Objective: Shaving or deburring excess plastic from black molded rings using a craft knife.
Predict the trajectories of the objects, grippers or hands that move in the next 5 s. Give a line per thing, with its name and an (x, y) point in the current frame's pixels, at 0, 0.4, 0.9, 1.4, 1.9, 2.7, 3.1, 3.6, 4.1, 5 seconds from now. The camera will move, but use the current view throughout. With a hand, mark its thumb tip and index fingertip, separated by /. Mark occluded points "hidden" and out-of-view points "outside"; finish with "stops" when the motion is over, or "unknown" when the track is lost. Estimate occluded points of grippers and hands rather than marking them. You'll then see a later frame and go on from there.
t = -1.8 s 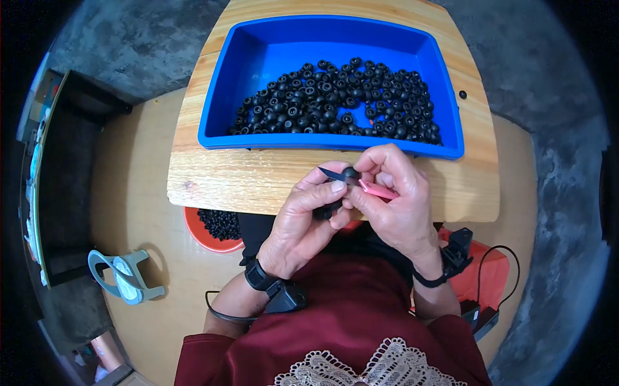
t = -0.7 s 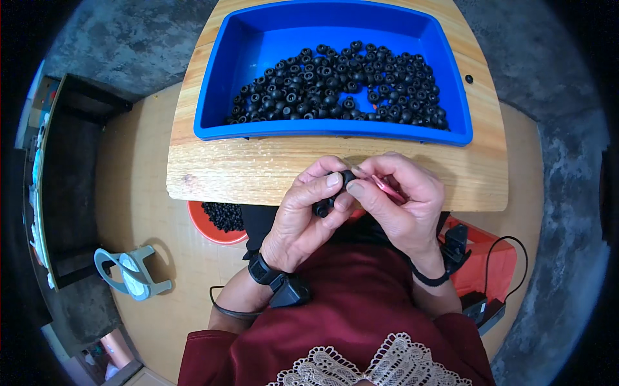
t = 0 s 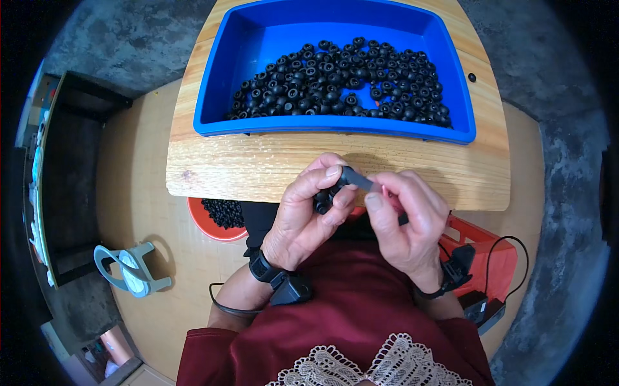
pink-handled craft knife: (377, 188) (367, 191) (367, 191) (384, 176) (361, 183) (380, 178) (393, 98) (336, 88) (367, 150) (382, 185)
bunch of black plastic rings: (323, 201) (322, 201) (321, 201) (315, 208) (317, 207) (206, 217) hidden hidden hidden hidden
black plastic ring: (345, 176) (346, 174) (344, 175) (338, 184) (338, 184) (204, 212) hidden hidden hidden hidden
black plastic ring: hidden hidden hidden hidden hidden hidden hidden hidden (336, 167) (345, 176)
left hand: (330, 171)/(339, 172) (326, 173)/(335, 168) (324, 175)/(335, 169) (322, 169)/(333, 178) (321, 172)/(330, 180) (196, 204)/(200, 202) (186, 206)/(192, 201) (210, 197)/(219, 193) (321, 178)/(324, 152) (334, 181)/(336, 161)
right hand: (369, 191)/(379, 184) (355, 194)/(371, 187) (358, 195)/(370, 185) (380, 180)/(388, 177) (346, 184)/(356, 180) (362, 178)/(372, 179) (382, 102)/(390, 104) (346, 98)/(348, 91) (345, 174)/(335, 161) (375, 194)/(385, 181)

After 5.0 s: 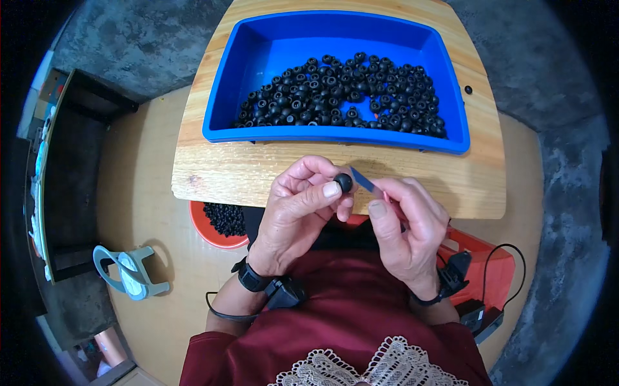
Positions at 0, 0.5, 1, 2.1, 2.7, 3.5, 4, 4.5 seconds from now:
pink-handled craft knife: (377, 191) (364, 199) (364, 201) (365, 108) (351, 99) (368, 145) (373, 174) (369, 169)
black plastic ring: (342, 183) (343, 183) (344, 187) (326, 178) (322, 182) (329, 178) (327, 181) (325, 183)
black plastic ring: hidden hidden hidden hidden hidden (352, 170) (345, 181) (344, 180)
left hand: (332, 187)/(335, 169) (327, 181)/(337, 170) (326, 184)/(337, 180) (313, 168)/(324, 163) (315, 159)/(327, 166) (334, 177)/(344, 146) (329, 177)/(342, 163) (332, 183)/(342, 165)
right hand: (370, 199)/(379, 188) (359, 205)/(367, 188) (362, 203)/(371, 192) (363, 115)/(375, 112) (360, 112)/(371, 112) (356, 161)/(356, 158) (353, 187)/(355, 178) (353, 181)/(356, 180)

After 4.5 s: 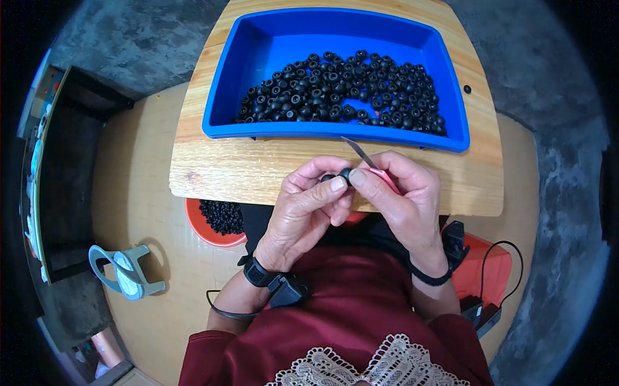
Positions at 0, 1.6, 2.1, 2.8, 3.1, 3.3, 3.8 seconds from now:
pink-handled craft knife: (372, 166) (366, 197) (379, 187) (374, 181) (370, 105) (352, 101) (354, 162)
black plastic ring: (328, 179) hidden hidden (322, 183) (315, 183) (311, 180) hidden
black plastic ring: (347, 177) (344, 184) (336, 190) (342, 191) (330, 181) (321, 183) hidden
left hand: (336, 180)/(346, 161) (327, 176)/(336, 173) (322, 181)/(334, 183) (330, 181)/(339, 181) (318, 158)/(335, 164) (311, 154)/(327, 169) (331, 163)/(337, 150)
right hand: (357, 177)/(360, 176) (360, 201)/(369, 189) (379, 191)/(385, 185) (365, 183)/(370, 180) (371, 110)/(375, 109) (360, 113)/(369, 110) (358, 168)/(363, 164)

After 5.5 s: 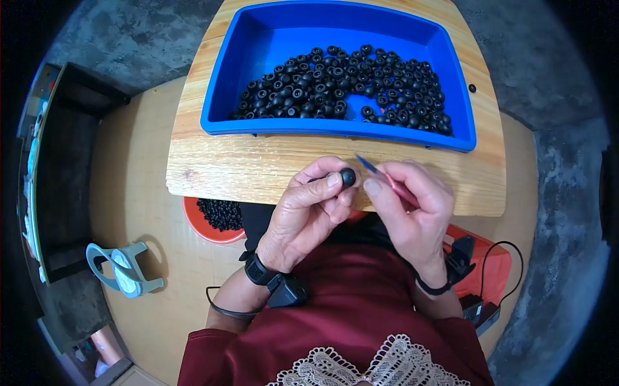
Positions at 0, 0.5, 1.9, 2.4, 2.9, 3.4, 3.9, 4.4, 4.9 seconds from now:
pink-handled craft knife: (386, 179) (368, 193) (423, 129) (365, 101) (386, 91) (393, 176) (384, 188) (379, 192) (373, 192)
black plastic ring: (367, 112) (367, 112) (367, 112) (366, 114) (373, 110) (361, 171) (355, 178) (351, 177) (350, 178)
left hand: (331, 179)/(342, 166) (327, 178)/(336, 167) (330, 169)/(341, 163) (328, 159)/(337, 166) (337, 159)/(345, 156) (349, 180)/(353, 162) (338, 171)/(349, 166) (337, 175)/(345, 170) (335, 177)/(344, 170)
right hand: (370, 182)/(378, 177) (358, 198)/(372, 183) (403, 133)/(414, 126) (374, 113)/(376, 110) (382, 109)/(387, 108) (370, 181)/(374, 167) (364, 193)/(377, 176) (369, 197)/(380, 185) (362, 196)/(375, 184)

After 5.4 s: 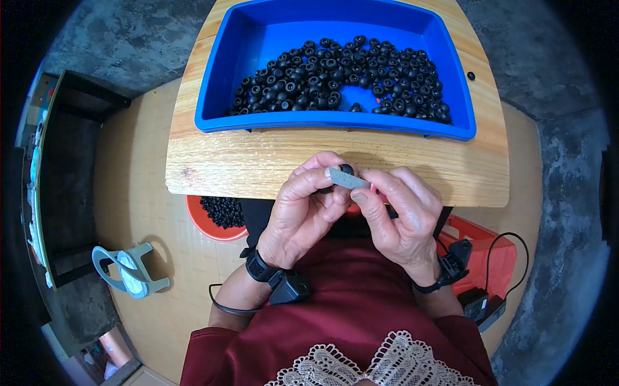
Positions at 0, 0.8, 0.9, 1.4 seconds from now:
pink-handled craft knife: (368, 185) (378, 170) (369, 173) (392, 83)
black plastic ring: hidden (324, 191) (325, 192) (326, 174)
black plastic ring: (344, 172) (341, 178) (342, 179) (335, 163)
left hand: (327, 171)/(336, 165) (325, 169)/(336, 172) (329, 169)/(339, 173) (318, 160)/(336, 137)
right hand: (359, 189)/(369, 179) (363, 176)/(372, 169) (354, 177)/(364, 170) (387, 87)/(391, 84)

